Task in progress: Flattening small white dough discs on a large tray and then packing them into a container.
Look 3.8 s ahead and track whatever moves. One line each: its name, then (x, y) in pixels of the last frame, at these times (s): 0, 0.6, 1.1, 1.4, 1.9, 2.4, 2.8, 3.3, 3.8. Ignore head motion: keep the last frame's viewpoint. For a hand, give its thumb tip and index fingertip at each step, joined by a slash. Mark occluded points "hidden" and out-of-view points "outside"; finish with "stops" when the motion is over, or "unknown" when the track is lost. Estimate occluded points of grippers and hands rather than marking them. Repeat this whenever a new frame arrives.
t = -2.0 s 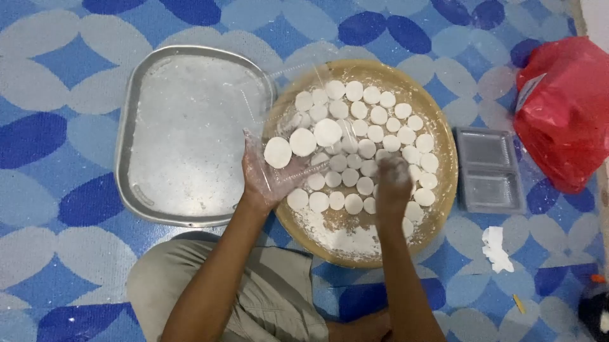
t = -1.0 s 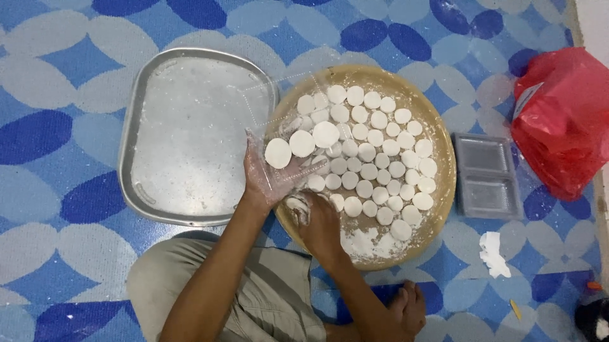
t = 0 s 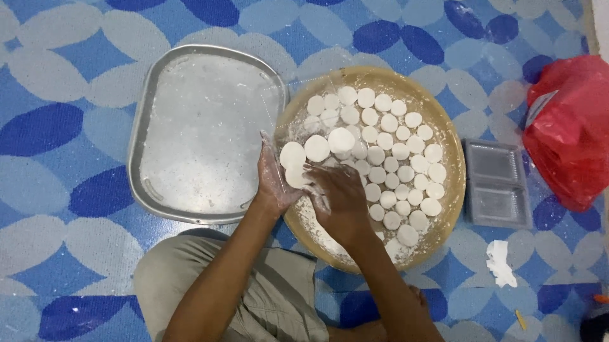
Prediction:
clear plastic clamshell container: (306, 135) (309, 136) (308, 132) (308, 133) (310, 133) (310, 136) (314, 136) (311, 135) (296, 124)
white dough disc: (298, 176) (296, 178) (296, 172) (296, 172) (297, 172) (296, 176) (300, 176) (297, 174) (287, 166)
white dough disc: (342, 204) (342, 204) (342, 204) (342, 204) (374, 196) (320, 174) (324, 169) (323, 168) (312, 157)
left hand: (257, 128)/(305, 129) (259, 135)/(298, 137) (261, 126)/(298, 127) (262, 130)/(294, 131) (263, 128)/(297, 126) (263, 134)/(296, 138) (267, 132)/(298, 145) (262, 129)/(298, 132) (249, 126)/(283, 129)
right hand: (301, 186)/(303, 177) (298, 183)/(309, 152) (351, 205)/(364, 194) (336, 214)/(350, 197) (375, 193)/(381, 190) (319, 189)/(318, 172) (315, 183)/(329, 160) (343, 166)/(358, 147) (313, 210)/(334, 197)

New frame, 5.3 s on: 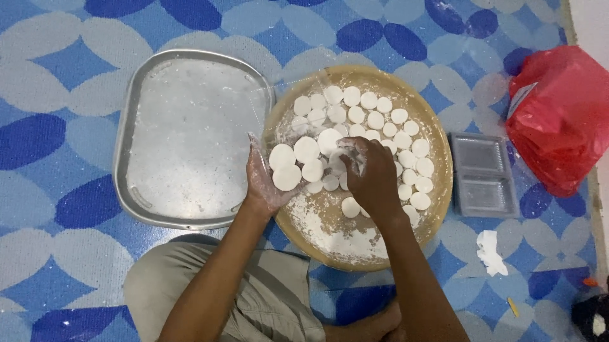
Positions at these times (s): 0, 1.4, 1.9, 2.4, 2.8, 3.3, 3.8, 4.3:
clear plastic clamshell container: (299, 136) (298, 137) (295, 149) (205, 85) (201, 57) stops
white dough disc: (286, 177) (281, 178) (271, 179) (178, 123) (173, 91) (178, 84) stops
white dough disc: (312, 170) (308, 172) (296, 181) (205, 127) (198, 96) (201, 89) stops
white dough disc: (338, 160) (332, 165) (320, 179) (229, 128) (220, 97) (222, 90) stops
left hand: (249, 134)/(283, 146) (248, 142)/(280, 149) (244, 127)/(267, 136) (170, 99)/(161, 79) (166, 80)/(148, 58) (176, 94)/(127, 70) (268, 127)/(245, 116) (313, 179)/(312, 165)
right hand: (341, 156)/(343, 144) (366, 181)/(370, 176) (326, 163)/(328, 153) (228, 120)/(254, 96) (230, 102)/(246, 89) (289, 149)/(294, 124) (475, 178)/(484, 173) (500, 203)/(512, 200)

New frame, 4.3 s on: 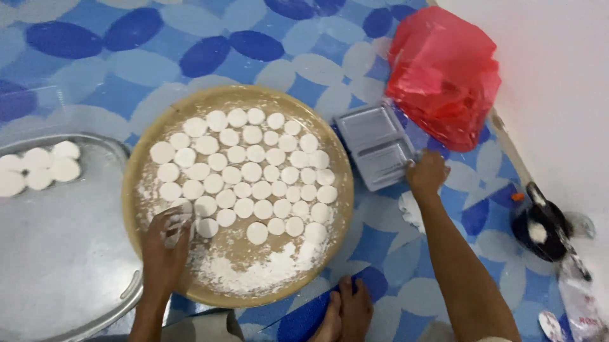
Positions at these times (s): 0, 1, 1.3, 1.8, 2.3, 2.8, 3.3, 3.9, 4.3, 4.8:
clear plastic clamshell container: (377, 145) (380, 144) (390, 140) (265, 136) (171, 198) (108, 189) (109, 184) (90, 193) (124, 189) (120, 186)
white dough disc: (257, 233) (257, 233) (257, 233) (257, 233) (257, 233) (257, 233) (256, 230) (246, 241) (247, 247) (222, 257)
left hand: (189, 229)/(184, 214) (200, 230)/(197, 210) (206, 228)/(206, 209) (197, 228)/(194, 203) (161, 211)/(168, 198) (77, 205)/(86, 191) (79, 211)/(93, 200) (73, 208)/(92, 194) (95, 203)/(102, 196) (102, 204)/(114, 192)
right hand: (412, 163)/(422, 155) (418, 161)/(429, 151) (439, 141)/(446, 131) (326, 153)/(337, 140) (247, 210)/(249, 185) (243, 214)/(244, 207) (245, 245)/(250, 223) (238, 252)/(238, 231) (238, 259)/(242, 237) (217, 271)/(217, 244)

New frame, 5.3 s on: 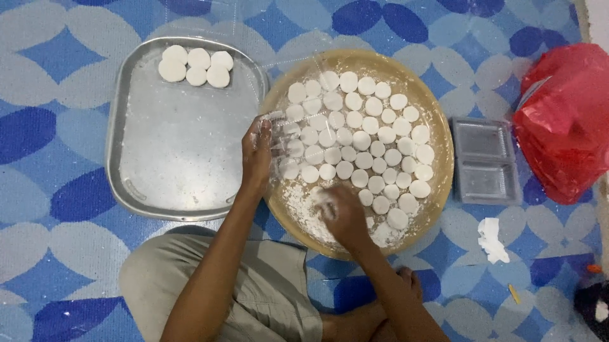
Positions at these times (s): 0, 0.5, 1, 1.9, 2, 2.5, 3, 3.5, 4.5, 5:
clear plastic clamshell container: (300, 114) (304, 122) (310, 123) (317, 127) stops
white dough disc: (322, 199) (325, 196) (336, 190) (349, 206) (348, 202) (346, 191) (368, 199) stops
white dough disc: hidden hidden hidden hidden hidden hidden (373, 228) (357, 224) (381, 230) (394, 181)
left hand: (268, 123)/(262, 121) (274, 128)/(265, 127) (285, 129)/(273, 130) (282, 132)/(272, 130) (281, 135)/(272, 129) (282, 130)/(271, 126) (282, 132)/(270, 130) (289, 130)/(273, 131) (288, 135)/(271, 134) (286, 139)/(279, 129)
right hand: (320, 203)/(320, 197) (322, 206)/(330, 185) (337, 194)/(344, 187) (361, 208)/(362, 197) (367, 209)/(372, 197) (343, 199)/(354, 182) (382, 219)/(379, 210) (356, 234)/(361, 211) (377, 238)/(388, 220) (380, 189)/(398, 174)

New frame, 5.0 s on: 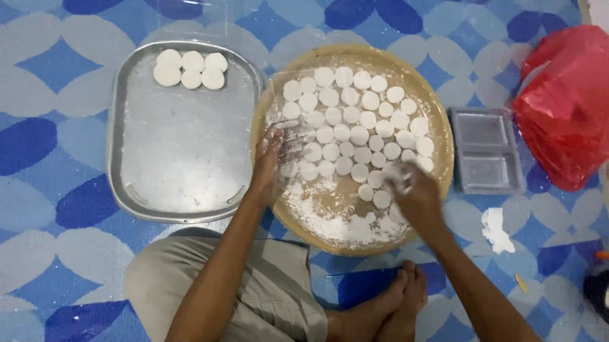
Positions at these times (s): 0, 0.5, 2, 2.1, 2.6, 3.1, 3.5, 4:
clear plastic clamshell container: (314, 125) (317, 132) (315, 128) (314, 128) (316, 127) (321, 125) (329, 134) (326, 133)
white dough disc: (366, 192) (366, 192) (366, 192) (366, 192) (348, 192) (404, 163) (328, 154) (325, 146)
white dough disc: (392, 175) (311, 148) (292, 143) (292, 143) (293, 143) (300, 144) (307, 153) (304, 153)
left hand: (282, 136)/(275, 127) (294, 133)/(283, 133) (277, 137)/(270, 132) (277, 136)/(271, 130) (277, 134)/(268, 135) (289, 129)/(279, 131) (290, 149)/(292, 139) (290, 134)/(282, 138)
right hand: (378, 183)/(396, 167) (315, 155)/(324, 151) (362, 203)/(379, 199) (362, 202)/(379, 197) (345, 202)/(361, 191) (406, 160)/(411, 156) (328, 156)/(337, 148) (326, 162)/(333, 138)

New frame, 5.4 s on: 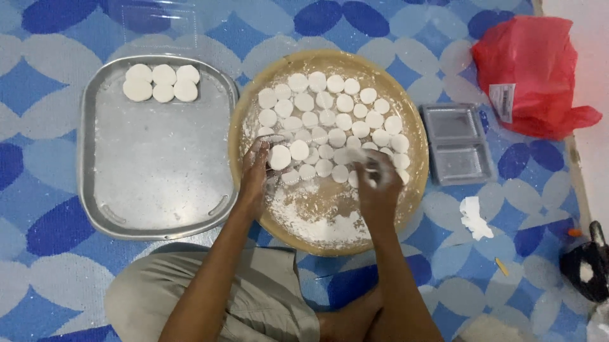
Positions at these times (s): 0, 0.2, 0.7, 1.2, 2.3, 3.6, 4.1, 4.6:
clear plastic clamshell container: (301, 139) (301, 140) (304, 143) (308, 147) (297, 148) (287, 137) stops
white dough disc: (300, 150) (300, 153) (304, 157) (308, 160) (303, 160) (294, 152) (288, 148) (291, 145)
white dough disc: (279, 157) (279, 159) (284, 162) (288, 166) (279, 167) (271, 161) (264, 157) (269, 157)
white dough disc: (354, 157) (325, 155) (324, 155) (329, 156) (324, 155) (316, 143) stops
white dough disc: hidden hidden hidden (382, 207) (382, 207) (387, 211) (387, 178) (276, 177)
left hand: (265, 143)/(255, 143) (269, 143)/(260, 144) (272, 144)/(264, 145) (284, 160)/(273, 145) (259, 161)/(279, 155) (248, 145)/(275, 128) (237, 139)/(265, 127) (239, 150)/(267, 145)
right hand: (353, 162)/(362, 152) (327, 164)/(335, 150) (333, 154)/(338, 141) (324, 163)/(356, 135) (288, 171)/(337, 120) (383, 212)/(403, 209) (386, 178)/(391, 176) (282, 172)/(279, 161)

